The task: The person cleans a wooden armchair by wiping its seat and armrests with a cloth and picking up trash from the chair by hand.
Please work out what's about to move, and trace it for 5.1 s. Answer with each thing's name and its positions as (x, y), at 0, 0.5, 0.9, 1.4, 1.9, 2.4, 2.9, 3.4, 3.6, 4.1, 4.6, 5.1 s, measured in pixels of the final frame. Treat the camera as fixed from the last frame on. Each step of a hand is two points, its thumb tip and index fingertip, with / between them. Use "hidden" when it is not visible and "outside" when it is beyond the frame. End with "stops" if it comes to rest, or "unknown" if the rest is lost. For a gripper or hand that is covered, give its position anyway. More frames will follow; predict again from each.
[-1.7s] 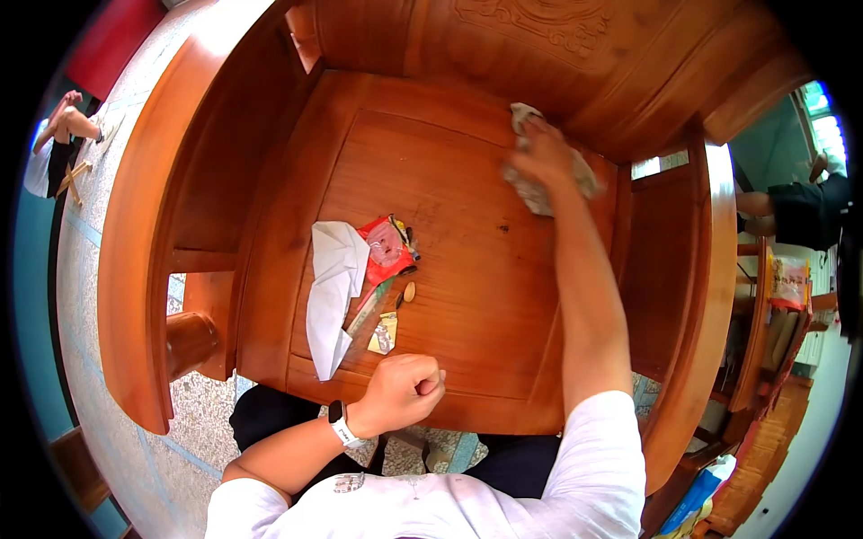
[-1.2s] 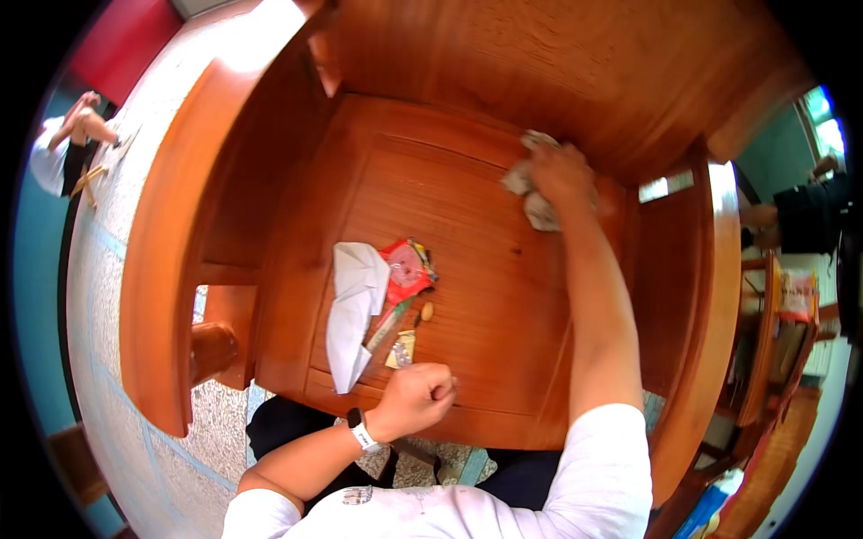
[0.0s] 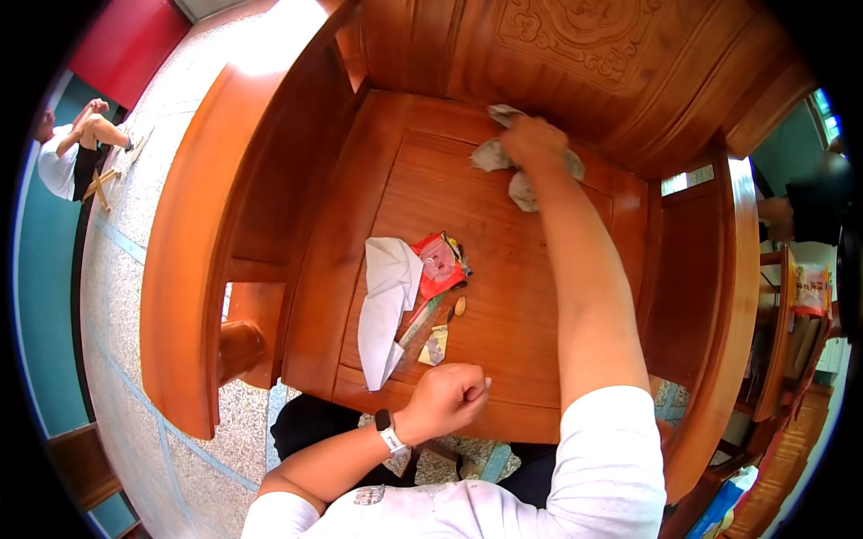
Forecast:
grey-beige cleaning cloth: (523, 162) (600, 237) (601, 229) (507, 363) (540, 401) (513, 387) (511, 399) (494, 391) (489, 389) (485, 412) (482, 409) (484, 399)
left hand: (488, 386)/(465, 394) (493, 404)/(467, 414) (504, 403)/(475, 414) (504, 406)/(477, 419) (456, 405)/(432, 416) (483, 439)/(486, 429) (486, 439)/(486, 430) (485, 440)/(478, 434) (490, 447)/(482, 440) (470, 446)/(466, 440) (467, 440)/(461, 437) (465, 438)/(460, 437)
right hand: (516, 134)/(521, 131) (637, 209)/(650, 197) (604, 185)/(628, 176) (500, 328)/(494, 324) (543, 399)/(559, 377) (513, 379)/(536, 353) (540, 371)/(537, 356) (518, 370)/(514, 358) (513, 374)/(508, 363) (638, 367)/(637, 355) (635, 343)/(638, 330) (635, 339)/(638, 332)

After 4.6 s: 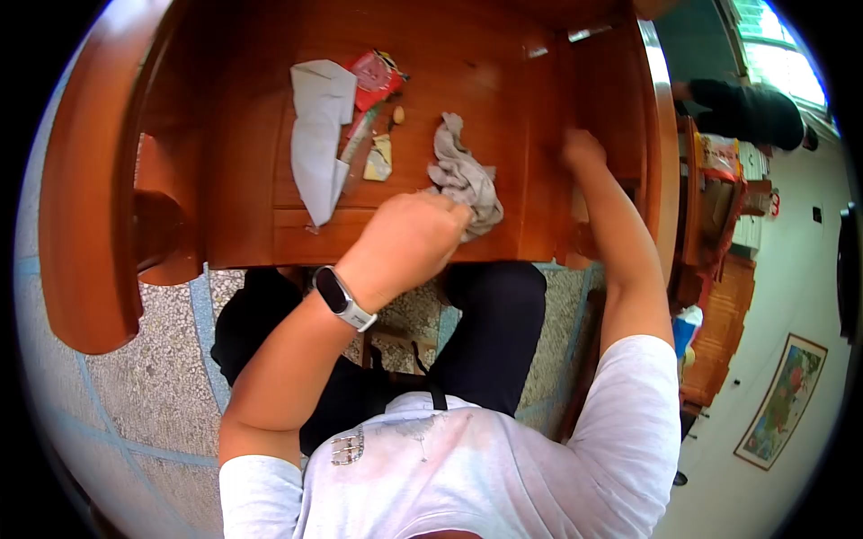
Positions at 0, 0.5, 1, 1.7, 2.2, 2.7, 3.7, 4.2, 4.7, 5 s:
grey-beige cleaning cloth: (465, 182) (462, 175) (453, 179) (447, 176) (442, 174) (446, 171) (466, 193) (458, 159) (548, 231) (504, 174)
right hand: (569, 155)/(568, 146) (567, 153)/(568, 149) (554, 147)/(561, 140) (571, 150)/(571, 141) (552, 148)/(562, 140) (568, 156)/(567, 152) (451, 117)/(451, 114) (436, 207)/(464, 166) (536, 239)/(563, 226) (482, 194)/(510, 173)

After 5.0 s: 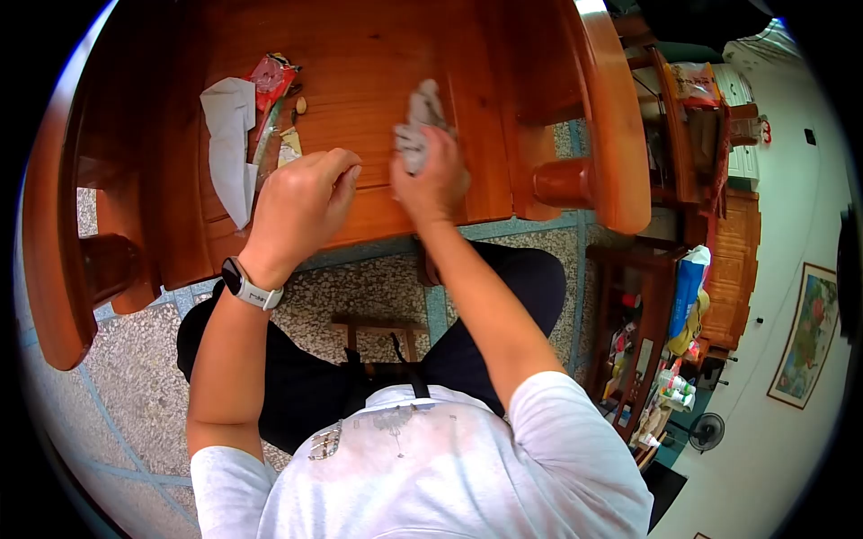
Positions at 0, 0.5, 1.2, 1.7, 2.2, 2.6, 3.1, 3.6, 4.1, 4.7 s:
grey-beige cleaning cloth: (421, 132) (505, 173) (515, 120) (518, 125) (507, 127) (514, 147) (488, 211) (592, 264) (531, 208) (462, 185)
left hand: (351, 172)/(351, 162) (388, 164)/(386, 153) (347, 190)/(338, 192) (318, 198)/(308, 197) (338, 201)/(333, 196) (332, 203)/(321, 209) (377, 192)/(373, 187) (389, 190)/(384, 186) (393, 201)/(386, 195) (394, 202)/(388, 195)
right hand: (402, 159)/(426, 128) (547, 169)/(536, 151) (523, 107)/(515, 114) (511, 107)/(524, 131) (507, 112)/(538, 122) (492, 136)/(533, 120) (499, 225)/(493, 199) (604, 276)/(598, 245) (545, 204)/(537, 206) (483, 197)/(470, 179)

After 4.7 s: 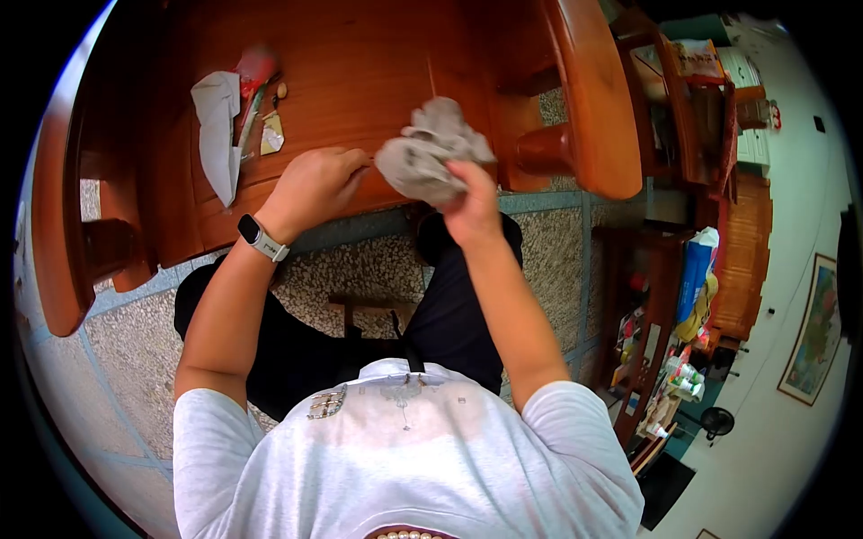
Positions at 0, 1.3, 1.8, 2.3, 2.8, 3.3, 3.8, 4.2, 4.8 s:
grey-beige cleaning cloth: (433, 154) (491, 126) (507, 82) (481, 106) (651, 150) (595, 44) outside outside (495, 254)
left hand: (362, 172)/(357, 166) (307, 162)/(305, 157) (310, 159)/(307, 155) (314, 169)/(311, 165) (310, 183)/(306, 178) (327, 195)/(320, 192) (340, 181)/(335, 176) (332, 180)/(323, 177) (354, 379)/(339, 303)
right hand: (453, 164)/(443, 148) (516, 133)/(511, 124) (534, 79)/(543, 81) (473, 115)/(481, 111) (708, 171)/(718, 155) (572, 45)/(595, 40) outside outside (582, 236)/(530, 211)

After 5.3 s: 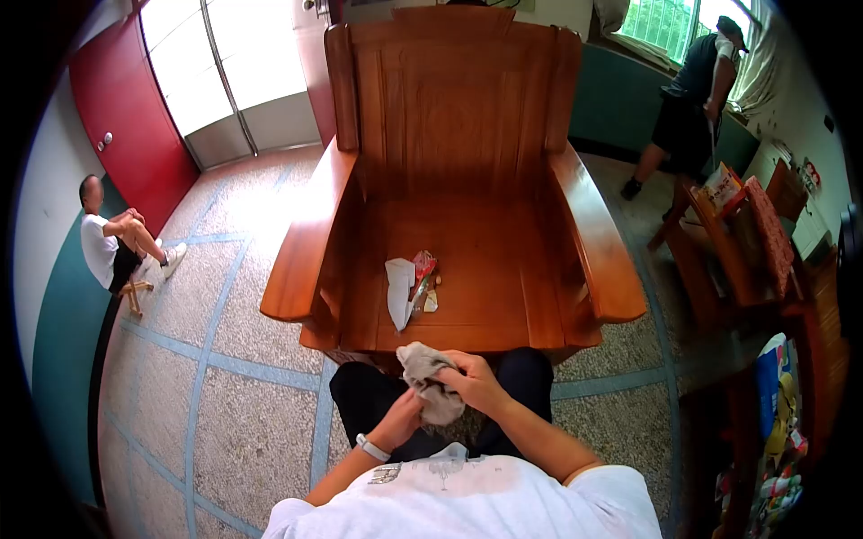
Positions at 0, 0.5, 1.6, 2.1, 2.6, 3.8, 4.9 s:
grey-beige cleaning cloth: (431, 380) (500, 358) (417, 375) (266, 335) (316, 229) (312, 241) (290, 275)
left hand: (424, 394)/(436, 382) (439, 390)/(447, 385) (392, 386)/(422, 365) (275, 337)/(260, 323) (324, 241)/(313, 221) (317, 251)/(313, 238) (310, 287)/(293, 270)
right hand: (439, 373)/(429, 363) (543, 339)/(531, 321) (434, 375)/(438, 360) (429, 363)/(424, 353) (404, 371)/(399, 368) (423, 398)/(410, 394) (446, 345)/(437, 344)

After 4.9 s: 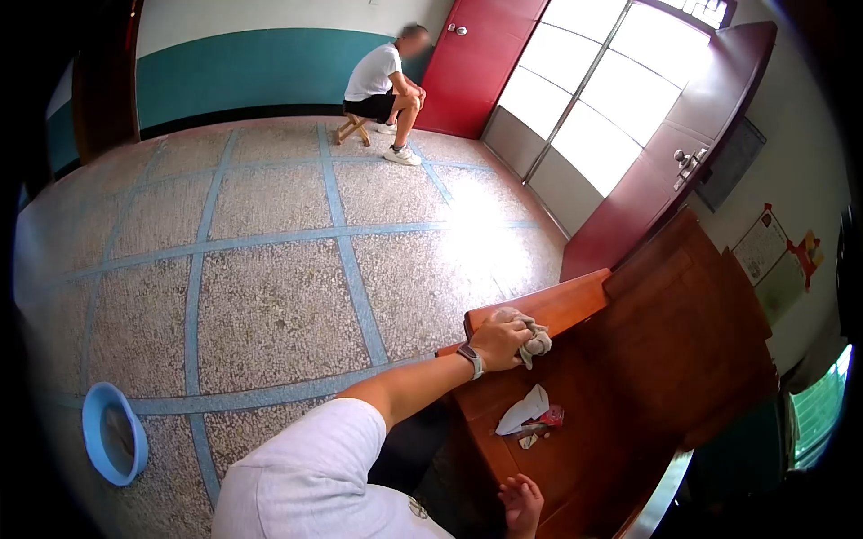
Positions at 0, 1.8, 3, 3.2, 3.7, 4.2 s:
grey-beige cleaning cloth: (525, 336) (689, 486) (461, 411) (494, 403) (416, 417) (548, 488)
left hand: (523, 359)/(530, 337) (509, 389)/(510, 409) (478, 325)/(482, 322) unknown
right hand: (525, 485)/(520, 476) (690, 488)/(696, 469) (474, 402)/(473, 396) (508, 395)/(504, 392) (426, 414)/(428, 406) (557, 488)/(559, 483)

